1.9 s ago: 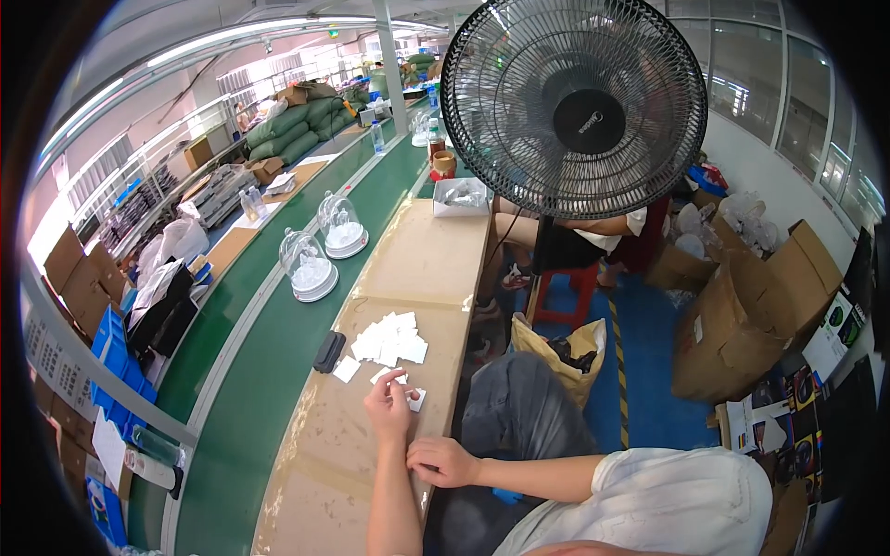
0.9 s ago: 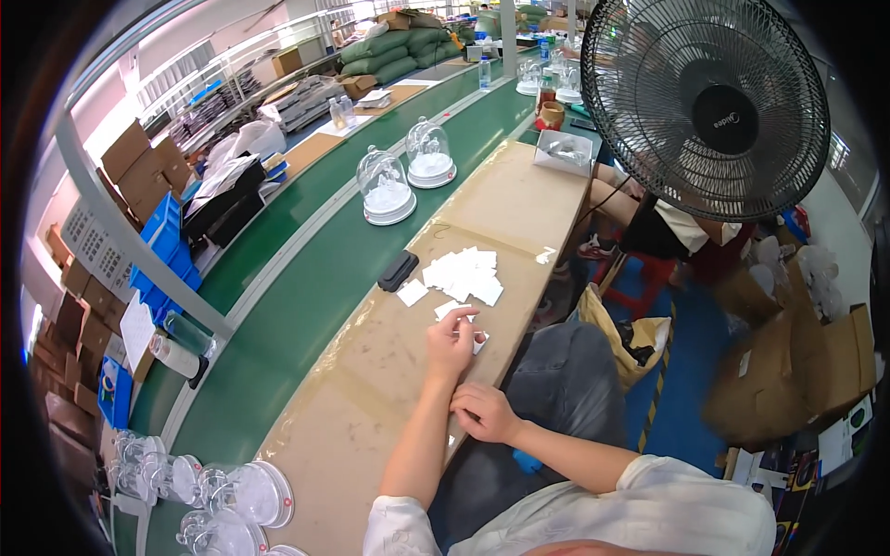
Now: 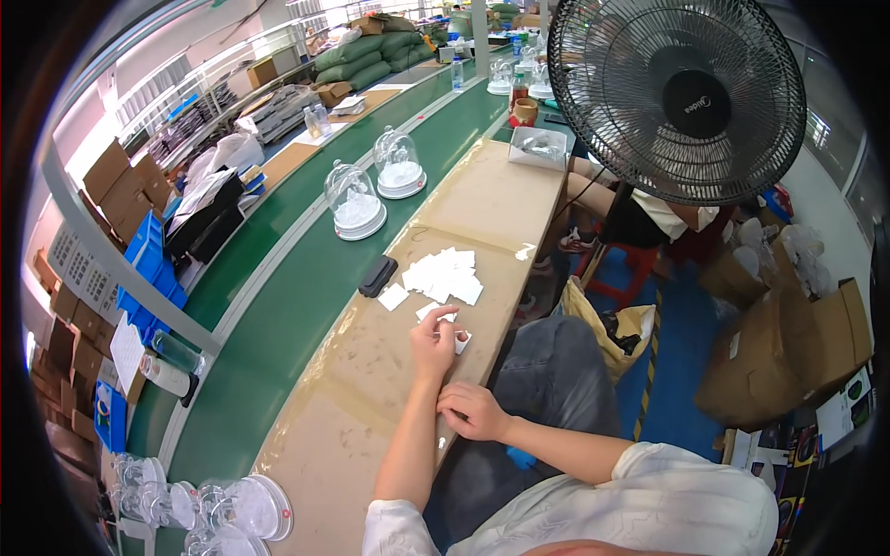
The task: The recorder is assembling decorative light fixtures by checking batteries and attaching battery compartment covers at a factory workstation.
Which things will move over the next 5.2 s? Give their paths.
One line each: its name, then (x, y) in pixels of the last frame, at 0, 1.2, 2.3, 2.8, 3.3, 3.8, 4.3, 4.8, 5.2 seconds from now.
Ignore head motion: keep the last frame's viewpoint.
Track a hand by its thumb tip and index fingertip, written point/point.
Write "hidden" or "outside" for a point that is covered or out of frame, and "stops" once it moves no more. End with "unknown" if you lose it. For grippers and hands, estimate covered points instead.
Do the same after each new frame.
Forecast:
clear dome lamp with white base: (355, 202) (355, 202) (355, 202) (355, 202) (355, 202) (355, 202) (345, 188) (328, 195) (267, 250)
white square battery cover: hidden hidden (511, 352) (521, 335) (536, 389) (538, 382) (539, 381) (539, 377) (546, 365)
left hand: (445, 322)/(457, 311) (504, 335)/(508, 312) (516, 345)/(515, 319) (521, 361)/(513, 313) (361, 271)/(352, 258) (317, 221)/(278, 203) (322, 226)/(283, 205) (309, 235)/(260, 221) (219, 297)/(217, 296)
right hand: (447, 410)/(445, 408) (506, 359)/(505, 355) (520, 349)/(520, 341) (536, 328)/(533, 326) (549, 379)/(547, 380) (548, 378)/(548, 377) (548, 377)/(548, 374) (549, 373)/(548, 372) (555, 363)/(553, 363)

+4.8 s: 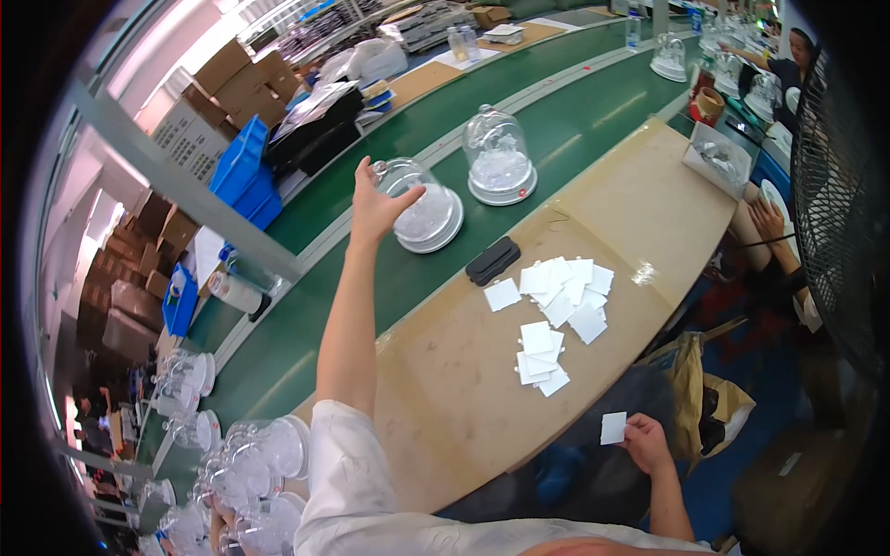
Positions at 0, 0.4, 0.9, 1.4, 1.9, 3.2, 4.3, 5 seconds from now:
clear dome lamp with white base: (419, 207) (324, 273) (342, 413) (392, 486) (437, 502) (533, 528) hidden (517, 495)
white square battery cover: (613, 428) (626, 425) (603, 428) (485, 510) (571, 501) outside outside outside
left hand: (421, 189)/(365, 158) (291, 252)/(295, 241) (277, 389)/(337, 349) (314, 443)/(377, 394) (338, 467)/(412, 410) (408, 458)/(521, 431) unknown
right hand: (624, 429)/(624, 428) (636, 427)/(633, 426) (628, 439)/(626, 425) (519, 526)/(532, 513) (598, 490)/(605, 478) outside outside (555, 555)/outside

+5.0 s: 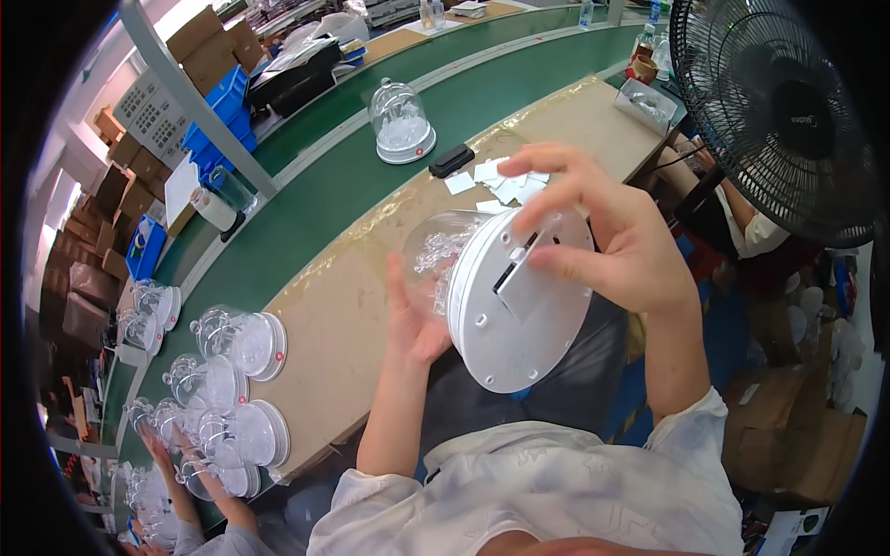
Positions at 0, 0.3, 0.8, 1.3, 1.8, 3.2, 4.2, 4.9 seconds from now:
clear dome lamp with white base: (494, 288) (471, 290) (408, 280) (269, 205) (270, 218) (248, 238) stops
clear dome lamp with white base: (402, 124) (402, 124) (402, 124) (402, 124) (402, 124) (354, 145) (384, 278) (403, 273)
left hand: (380, 257)/(459, 242) (352, 254)/(437, 235) (333, 250)/(376, 233) (282, 177)/(222, 195) (277, 184)/(219, 196) (373, 132)/(323, 123) (321, 304)/(367, 271) (331, 320)/(370, 284)
right hand: (545, 262)/(524, 225) (544, 298)/(504, 202) (564, 282)/(578, 215) (592, 343)/(594, 326) (601, 339)/(597, 328) (607, 330)/(601, 325) (488, 219)/(492, 204) (546, 184)/(538, 183)

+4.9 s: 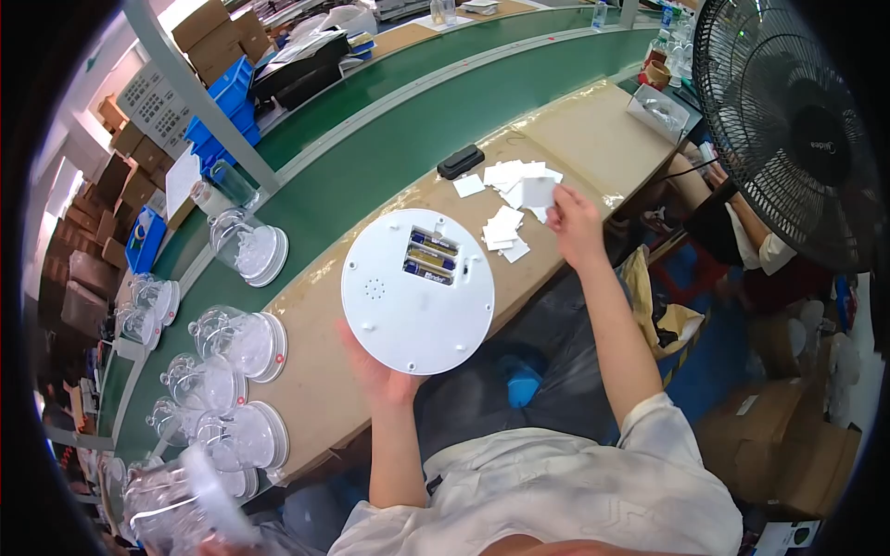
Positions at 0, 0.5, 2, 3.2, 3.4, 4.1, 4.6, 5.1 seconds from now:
clear dome lamp with white base: (416, 291) (447, 297) (441, 316) (444, 343) (448, 341) (453, 338) (459, 341) (462, 275)
white square battery cover: (538, 192) (602, 273) (593, 281) (487, 328) (482, 330) (475, 326) (488, 337) hidden
left hand: (335, 326)/(376, 289) (364, 321)/(406, 289) (398, 319)/(424, 289) (404, 354)/(421, 326) (408, 354)/(424, 327) (405, 337)/(428, 307) (373, 330)/(437, 290) (342, 281)/(406, 243)
right hand: (558, 192)/(550, 191) (609, 277)/(602, 265) (608, 288)/(599, 245) (523, 320)/(522, 303) (514, 323)/(514, 307) (501, 307)/(498, 289) (510, 314)/(481, 246) (578, 250)/(549, 224)

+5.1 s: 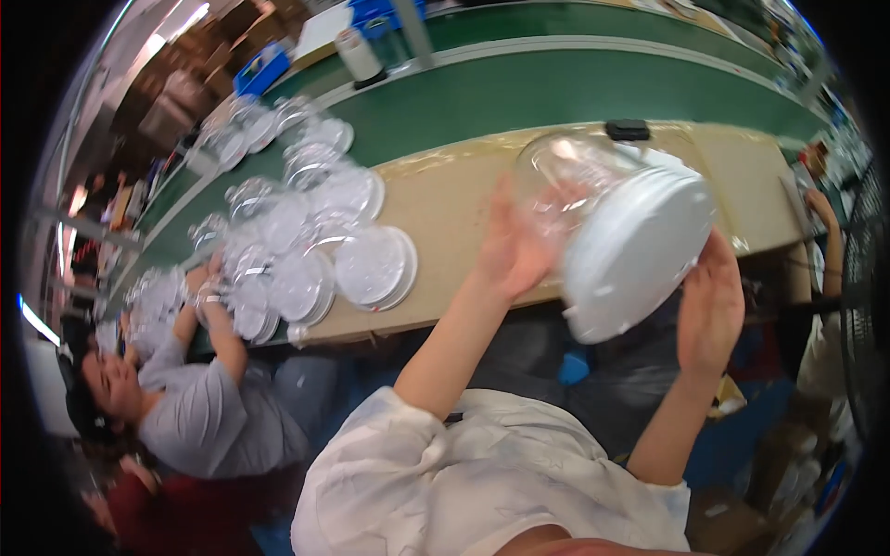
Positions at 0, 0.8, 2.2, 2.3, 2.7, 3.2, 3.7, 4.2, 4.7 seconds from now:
clear dome lamp with white base: (615, 229) (485, 80) (477, 87) (475, 87) (469, 80) (433, 85) stops
left hand: (489, 173)/(565, 171) (531, 62)/(463, 34) (517, 84)/(441, 55) (512, 79)/(435, 52) (498, 75)/(422, 52) (527, 226)/(522, 238) (510, 276)/(497, 292) stops
right hand: (721, 269)/(703, 231) (665, 353)/(660, 349) (657, 352)/(652, 347) (655, 352)/(651, 346) (658, 352)/(654, 346) (633, 328)/(628, 324) (564, 325)/(570, 337) stops

